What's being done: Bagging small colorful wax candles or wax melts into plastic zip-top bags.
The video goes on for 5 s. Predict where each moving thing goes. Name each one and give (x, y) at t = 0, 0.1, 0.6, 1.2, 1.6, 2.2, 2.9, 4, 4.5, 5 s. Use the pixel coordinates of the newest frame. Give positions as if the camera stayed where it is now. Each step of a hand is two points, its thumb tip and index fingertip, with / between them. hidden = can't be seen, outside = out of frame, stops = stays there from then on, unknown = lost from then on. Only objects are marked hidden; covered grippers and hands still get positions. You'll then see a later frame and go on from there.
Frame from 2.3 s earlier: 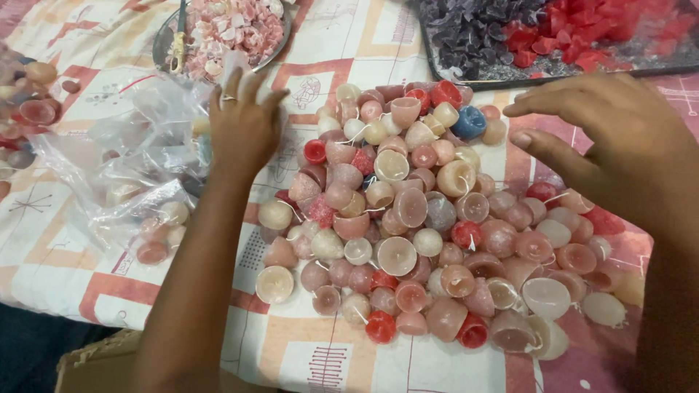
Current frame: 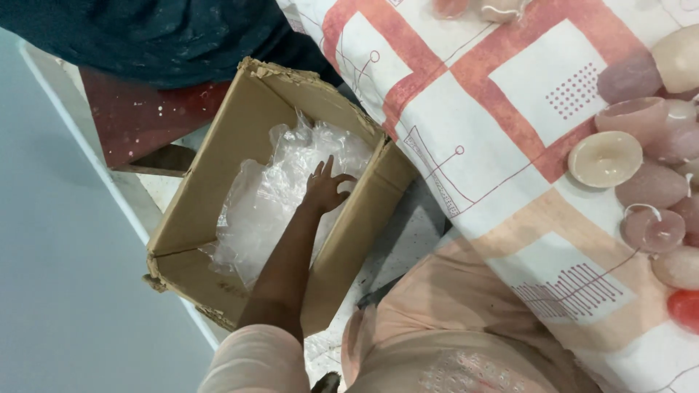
clear zip-top bag: hidden hidden (277, 137) hidden outside outside outside hidden hidden hidden
left hand: (346, 194)/(349, 176) (347, 196)/(351, 174) (248, 138)/(235, 127) unknown

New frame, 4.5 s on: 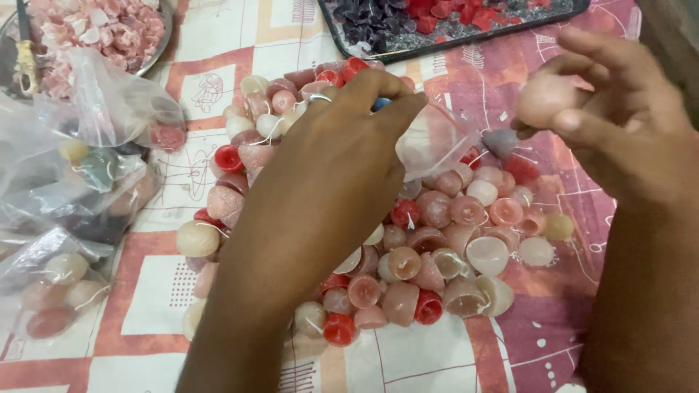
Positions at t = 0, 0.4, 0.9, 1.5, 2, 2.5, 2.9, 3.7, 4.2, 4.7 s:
clear zip-top bag: (431, 142) (419, 140) (433, 176) (450, 153) (446, 151) (447, 148) (438, 161) (439, 144) (438, 146) (417, 152)
pale pink wax candle: (544, 102) (423, 124) hidden hidden hidden hidden hidden (422, 139) stops
red wax candle: (470, 156) (470, 156) (470, 156) (470, 156) (470, 156) (459, 120) (443, 145) (416, 149) (413, 151) hidden
light pink wax candle: hidden hidden (491, 169) (491, 169) (491, 169) (491, 169) (488, 170) (484, 171) (491, 129) (415, 146)
left hand: (379, 155)/(414, 103) (387, 142)/(421, 92) (389, 167)/(412, 157) (394, 163)/(432, 112) (390, 162)/(432, 107) (386, 166)/(430, 107) (415, 164)/(437, 106) (393, 155)/(423, 102) (396, 158)/(423, 103) (415, 151)/(424, 106)
right hand: (546, 128)/(543, 67) (440, 152)/(431, 113) (490, 139)/(479, 127) (479, 160)/(467, 147) (485, 130)/(476, 111) (468, 144)/(456, 112) (460, 172)/(464, 124) (482, 180)/(468, 165) (504, 149)/(492, 121) (429, 170)/(430, 135)

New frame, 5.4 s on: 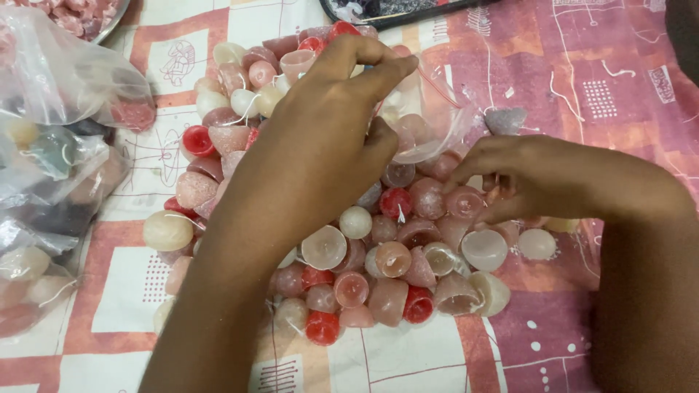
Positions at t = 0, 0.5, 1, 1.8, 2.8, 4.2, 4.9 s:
clear zip-top bag: (426, 120) (424, 130) (419, 132) (428, 122) (437, 132) (433, 159) (429, 162)
dusky pink wax candle: (465, 202) (433, 125) (421, 117) (420, 138) (429, 145) hidden hidden
left hand: (373, 126)/(407, 61) (388, 132)/(415, 67) (369, 125)/(396, 114) (400, 102)/(384, 83) (393, 109)/(415, 94) (412, 161)/(404, 145) (406, 157)/(399, 149)
right hand: (468, 226)/(437, 199) (440, 166)/(451, 95) (457, 133)/(475, 101) (486, 98)/(497, 84) (473, 128)/(474, 88) (455, 159)/(451, 137) (459, 160)/(455, 142)

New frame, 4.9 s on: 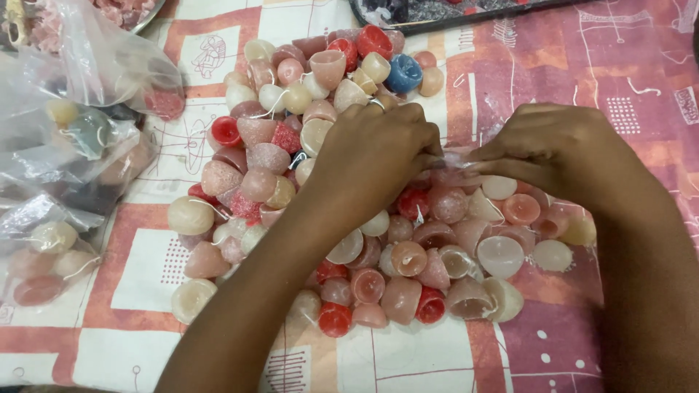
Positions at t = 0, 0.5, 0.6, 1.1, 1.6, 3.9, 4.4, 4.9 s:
clear zip-top bag: (453, 169) (301, 65) (157, 17) (63, 96) (65, 88) hidden hidden (53, 73)
clear zip-top bag: hidden hidden hidden hidden hidden hidden outside (284, 64)
pale pink wax candle: hidden (339, 67) (198, 5) hidden hidden hidden hidden hidden
red wax candle: hidden (308, 107) (189, 62) (83, 83) hidden hidden hidden (74, 72)
left hand: (432, 163)/(425, 156) (261, 55)/(253, 54) (94, 12)/(96, 26) (36, 107)/(33, 112) (182, 102)/(175, 84) (159, 382)/(130, 380) outside (344, 156)/(372, 141)
right hand: (483, 170)/(480, 152) (502, 127)/(502, 93) (498, 127)/(492, 110) (484, 147)/(478, 132) (488, 147)/(482, 134) unknown

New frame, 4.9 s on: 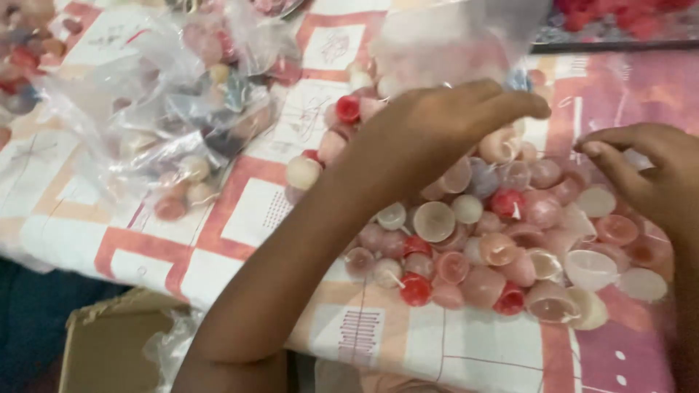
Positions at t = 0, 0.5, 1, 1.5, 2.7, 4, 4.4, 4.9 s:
clear zip-top bag: (459, 44) (545, 114) (541, 107) (551, 99) (551, 84) (610, 116) (617, 110) (664, 88)
white wax candle: (596, 202) hidden hidden hidden hidden (607, 188) (618, 126) hidden
left hand: (481, 130)/(523, 116) (525, 162)/(538, 135) (496, 144)/(515, 108) (513, 135)/(503, 121) (554, 194)/(595, 145) (541, 117)/(607, 86) (580, 126)/(639, 77) (587, 110)/(660, 50)
right hand: (591, 147)/(598, 139) (539, 182)/(549, 146) (533, 170)/(534, 143) (550, 157)/(570, 141) (521, 190)/(539, 141) (626, 198)/(629, 175) (627, 149)/(648, 103) (682, 153)/(673, 130)

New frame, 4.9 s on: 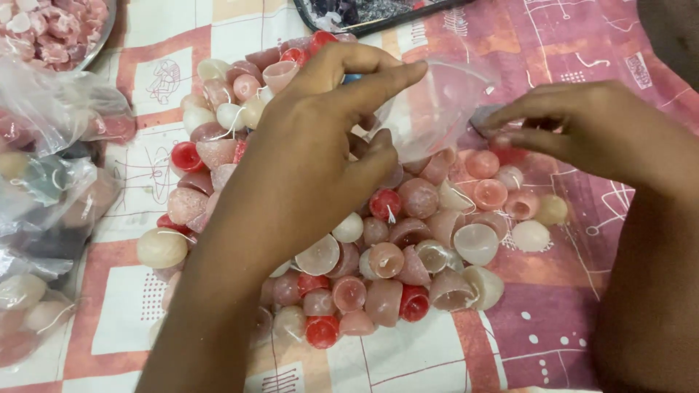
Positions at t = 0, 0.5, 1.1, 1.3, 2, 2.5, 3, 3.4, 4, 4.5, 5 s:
clear zip-top bag: (437, 109) (442, 141) (415, 135) (434, 126) (434, 128) (429, 135) (426, 132) (422, 131) (410, 132) (430, 156) (447, 144)
salmon pink wax candle: (482, 164) (482, 159) (431, 134) (412, 133) (411, 130) (403, 134) (404, 130) (403, 130) hidden hidden hidden
translucent mauve wax candle: (509, 178) (509, 178) (509, 178) (509, 178) (506, 172) (547, 152) (403, 152) (391, 144) hidden hidden hidden
pink cup-shaped wax candle: (522, 205) (522, 205) (522, 205) (522, 205) (522, 205) (522, 205) (522, 205) (522, 205) (412, 133) (432, 149) hidden
left hand: (380, 145)/(418, 70) (387, 168)/(429, 105) (393, 163)/(426, 99) (391, 158)/(426, 87) (386, 159)/(418, 86) (380, 157)/(415, 95) (384, 156)/(417, 91) (379, 156)/(410, 86) (392, 151)/(413, 87) (389, 172)/(376, 154) (399, 164)/(379, 147)
right hand: (504, 133)/(491, 111) (484, 165)/(491, 142) (443, 156)/(432, 118) (493, 119)/(486, 104) (506, 182)/(496, 165) (549, 165)/(529, 118) (477, 130)/(481, 106) (526, 186)/(515, 167) (451, 134)/(452, 111) (475, 164)/(498, 133) (492, 137)/(518, 100)

